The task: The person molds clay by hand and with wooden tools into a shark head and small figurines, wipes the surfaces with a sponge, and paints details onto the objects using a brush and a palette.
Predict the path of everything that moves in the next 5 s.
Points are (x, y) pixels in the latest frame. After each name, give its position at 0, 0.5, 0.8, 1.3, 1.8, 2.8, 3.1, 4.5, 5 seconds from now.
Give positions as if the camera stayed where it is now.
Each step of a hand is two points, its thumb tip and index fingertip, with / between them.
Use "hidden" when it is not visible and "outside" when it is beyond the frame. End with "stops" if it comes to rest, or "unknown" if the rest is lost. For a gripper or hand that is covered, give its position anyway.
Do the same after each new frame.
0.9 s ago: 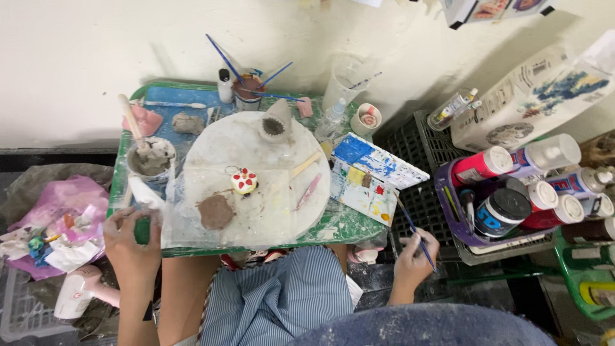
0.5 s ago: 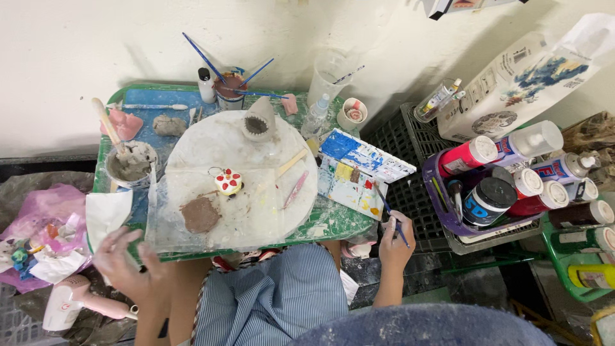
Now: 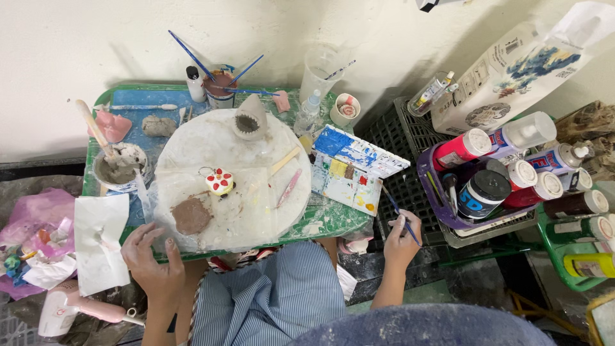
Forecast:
blue-handled paintbrush: (401, 215) (404, 214) (400, 213) (276, 248) (259, 258) (245, 256) (259, 241) (285, 254) (287, 237)
left hand: (171, 239)/(161, 231) (173, 240)/(165, 233) (176, 249)/(169, 241) (207, 258)/(176, 241) (212, 254)/(173, 235) (206, 253)/(170, 241) (206, 251)/(164, 240) (208, 251)/(172, 238) (208, 250)/(175, 237)
right hand: (402, 216)/(401, 211) (409, 218)/(408, 213) (410, 221)/(404, 215) (279, 254)/(283, 247) (263, 264)/(264, 258) (245, 259)/(243, 252) (261, 244)/(258, 242) (293, 247)/(283, 246) (299, 231)/(288, 235)

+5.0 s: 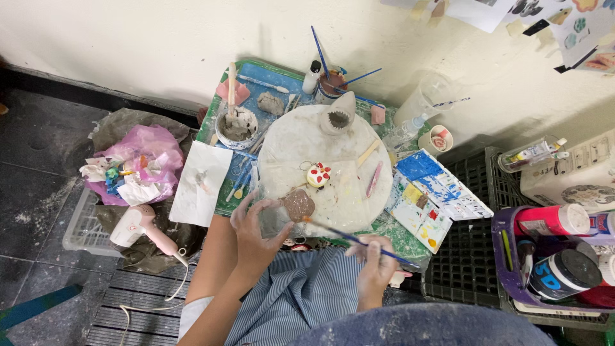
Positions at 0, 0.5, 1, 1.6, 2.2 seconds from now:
blue-handled paintbrush: (360, 241) (356, 237) (447, 256) (470, 256) (432, 284)
left hand: (290, 224)/(270, 202) (290, 224)/(269, 200) (297, 237)/(279, 229) (292, 232)/(286, 218) (292, 240)/(292, 225)
right hand: (374, 239)/(361, 240) (369, 237)/(359, 237) (461, 259)/(450, 255) (473, 256)/(472, 252) (427, 265)/(418, 263)

